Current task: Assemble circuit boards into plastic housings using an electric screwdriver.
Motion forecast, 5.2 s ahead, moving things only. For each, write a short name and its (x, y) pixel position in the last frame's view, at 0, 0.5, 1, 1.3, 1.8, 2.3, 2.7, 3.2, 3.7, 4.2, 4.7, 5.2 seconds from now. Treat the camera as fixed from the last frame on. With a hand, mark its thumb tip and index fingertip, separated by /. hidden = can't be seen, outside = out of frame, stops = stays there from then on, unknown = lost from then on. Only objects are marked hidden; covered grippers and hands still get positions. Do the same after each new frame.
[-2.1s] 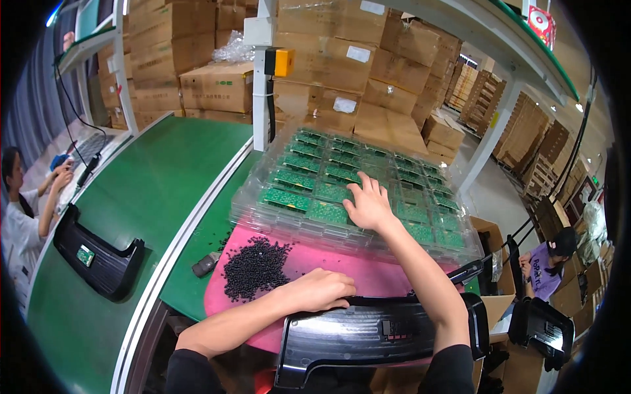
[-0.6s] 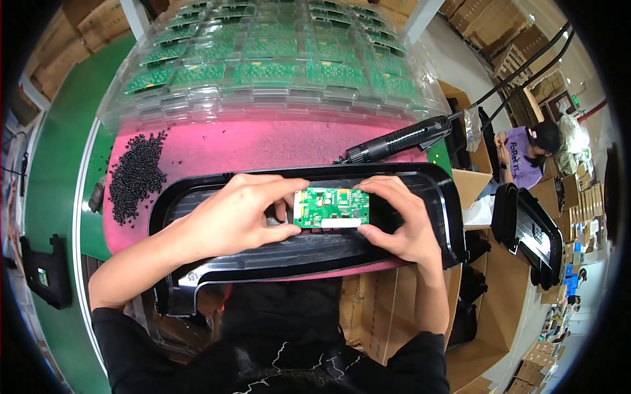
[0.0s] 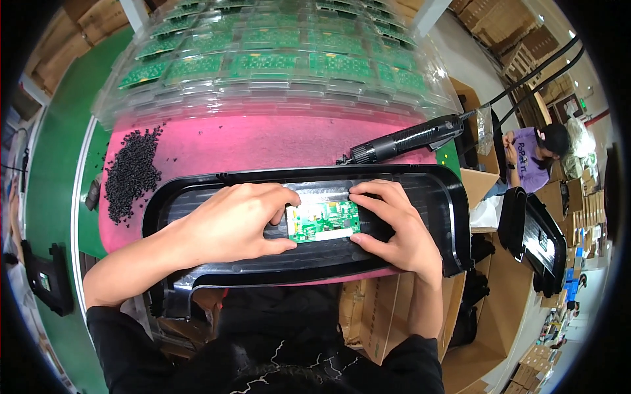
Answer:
black electric screwdriver: (406, 140) (406, 140) (406, 140) (409, 118) (490, 198) (475, 294) (482, 252) (462, 184) (453, 161) (456, 237) (444, 218) (401, 178)
left hand: (287, 246)/(295, 202) (293, 239)/(289, 201) (180, 161)/(180, 152) (184, 136)/(178, 134) (309, 215)/(297, 187) (305, 264)/(312, 255) (286, 204)/(289, 192) (288, 245)/(291, 227) (276, 240)/(290, 221) (306, 238)/(304, 217) (291, 209)/(298, 197) (280, 155)/(277, 150)
right hand: (356, 238)/(355, 197) (362, 241)/(363, 181) (447, 133)/(451, 110) (440, 88)/(454, 81) (587, 199)/(558, 124) unknown

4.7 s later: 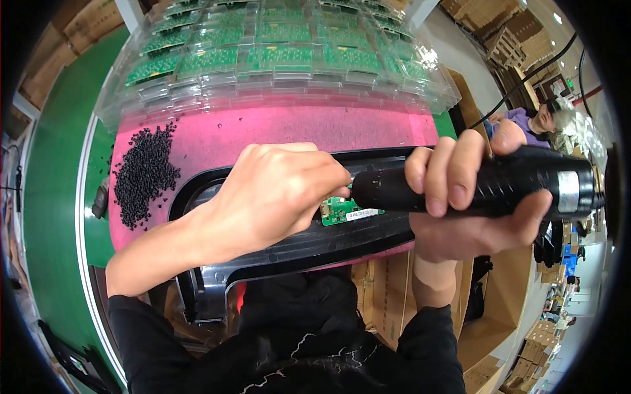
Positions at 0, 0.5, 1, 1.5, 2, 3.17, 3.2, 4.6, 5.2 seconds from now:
black electric screwdriver: (473, 185) (435, 157) (430, 139) (465, 216) (449, 209) (469, 238) (471, 238) (443, 153) (414, 112)
left hand: (326, 195)/(335, 182) (311, 144)/(308, 139) (307, 153)/(311, 141) (339, 200)/(334, 185) (333, 180)/(324, 176) (342, 223)/(338, 207) (341, 224)/(338, 208) (319, 217)/(324, 201) (232, 178)/(240, 149)
right hand: (558, 211)/(505, 137) (476, 163)/(410, 122) (418, 156)/(361, 108) (558, 290)/(528, 164) (483, 275)/(417, 170) (549, 304)/(533, 213) (549, 304)/(534, 215) (473, 113)/(458, 116) (562, 200)/(563, 198)

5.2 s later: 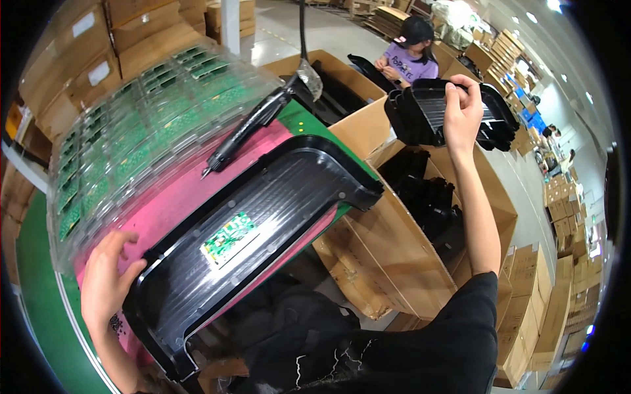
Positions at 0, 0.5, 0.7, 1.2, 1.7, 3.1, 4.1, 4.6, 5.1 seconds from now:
black plastic housing: (237, 236) (217, 239) (35, 280) (78, 379) hidden hidden hidden hidden hidden
green circuit board: (230, 240) (201, 253) (35, 275) hidden hidden hidden hidden hidden hidden
black plastic housing: (456, 110) (460, 109) (461, 108) (432, 75) (249, 242) (233, 252) (233, 261) stops
green circuit board: hidden hidden hidden hidden hidden (177, 72) (177, 231) (203, 241) (196, 246)
left hand: (145, 268)/(138, 246) (108, 325)/(102, 315) (72, 361)/(62, 356) outside/(90, 392) (79, 357)/(67, 344) (155, 266)/(152, 249) (191, 252)/(178, 210) (209, 274)/(196, 240) (207, 266)/(194, 234)
right hand: (449, 82)/(451, 80) (460, 129)/(462, 121) (461, 125)/(464, 120) (451, 94)/(461, 71) (246, 293)/(208, 294) (207, 68)/(203, 63) (242, 224)/(223, 188) (252, 237)/(235, 208) (257, 235)/(235, 206)

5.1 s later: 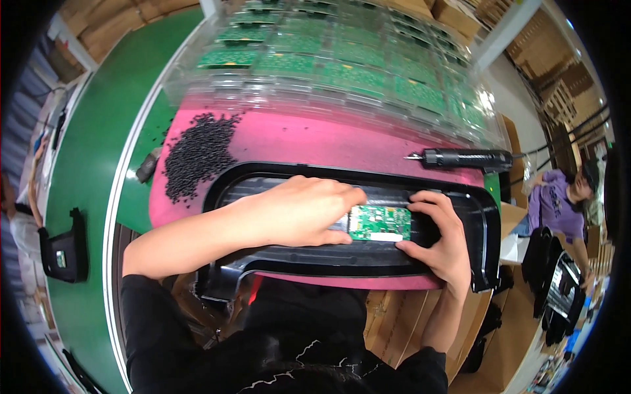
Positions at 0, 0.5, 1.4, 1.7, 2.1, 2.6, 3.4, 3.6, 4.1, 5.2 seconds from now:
black electric screwdriver: (465, 159) (465, 159) (459, 148) (478, 219) (470, 236) (466, 229) (503, 192) (502, 182) (488, 236) (473, 188)
green circuit board: (380, 224) (363, 231) stops
left hand: (347, 234)/(363, 197) (230, 143)/(234, 117) (316, 183)/(321, 171) (323, 202)/(330, 191) (321, 212)/(327, 198) (321, 210)/(328, 199) (327, 244)/(328, 233) (324, 243)/(322, 234) (336, 225)/(339, 214) (331, 204)/(337, 195)
right hand: (402, 245)/(413, 209) (497, 179)/(506, 155) (507, 141)/(485, 117) (576, 253)/(536, 163) (564, 309)/(538, 188) (557, 261)/(505, 160) (506, 176)/(491, 159) (491, 176)/(477, 155) (565, 275)/(539, 197) (488, 196)/(445, 146)

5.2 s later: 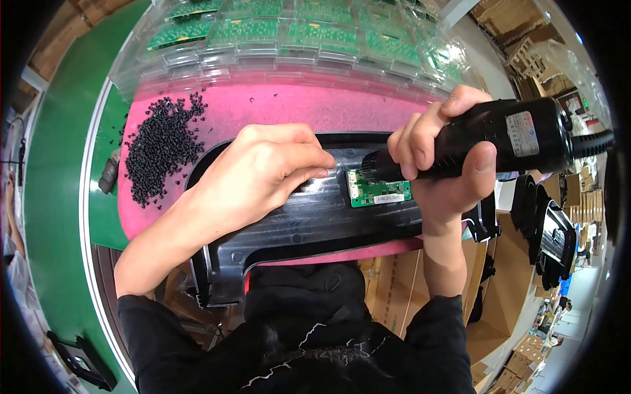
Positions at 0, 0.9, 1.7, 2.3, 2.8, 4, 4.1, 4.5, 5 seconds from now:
black electric screwdriver: (473, 142) (474, 203) (475, 225) (472, 191) (470, 190) (505, 176) (506, 173) (505, 161) (439, 108)
black plastic housing: (335, 202) (335, 202) (335, 202) (335, 202) (335, 202) (335, 202) (335, 202) (335, 202) (339, 187)
left hand: (319, 174)/(325, 163) (328, 201)/(322, 180) (326, 205)/(331, 191) (319, 164)/(313, 160) (324, 186)/(321, 173) (304, 205)/(318, 182) (305, 204)/(318, 182) (303, 165)/(317, 150) (261, 153)/(248, 142)
right hand: (507, 151)/(447, 99) (583, 260)/(552, 155) (572, 300)/(559, 181) (530, 219)/(460, 149) (497, 227)/(428, 144) (542, 183)/(499, 143) (536, 181)/(491, 140) (533, 160)/(486, 126) (516, 181)/(517, 145)

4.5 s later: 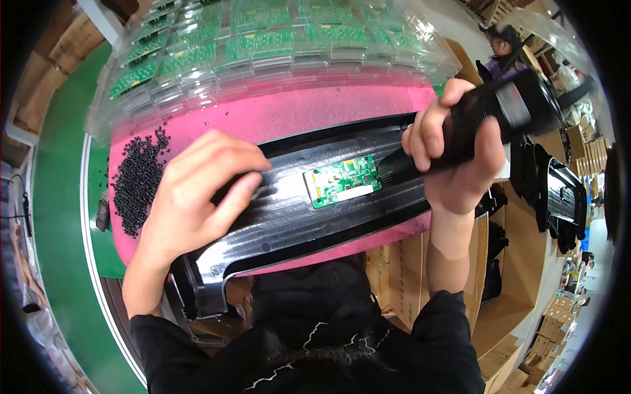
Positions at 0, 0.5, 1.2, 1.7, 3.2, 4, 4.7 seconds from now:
black electric screwdriver: (473, 126) (396, 85) stops
black plastic housing: (311, 199) (313, 189) (28, 211) (50, 240) (56, 278) stops
green circuit board: (343, 181) (337, 176) (9, 194) (48, 254) (53, 286) stops
black plastic housing: (564, 197) (564, 197) (559, 198) (560, 196) (328, 209) (319, 213) (331, 223)
green circuit board: hidden hidden hidden hidden hidden outside (357, 169)
left hand: (250, 178)/(258, 162) (222, 172)/(209, 164) (67, 292)/(56, 279) (49, 269)/(54, 260) (252, 175)/(247, 162) (232, 173)/(229, 138) (325, 198)/(343, 146)
right hand: (503, 117)/(439, 91) (494, 146)/(490, 104) (550, 198)/(551, 183) (548, 215)/(553, 202) (352, 4)/outside (349, 10)/outside (402, 186)/(415, 141)

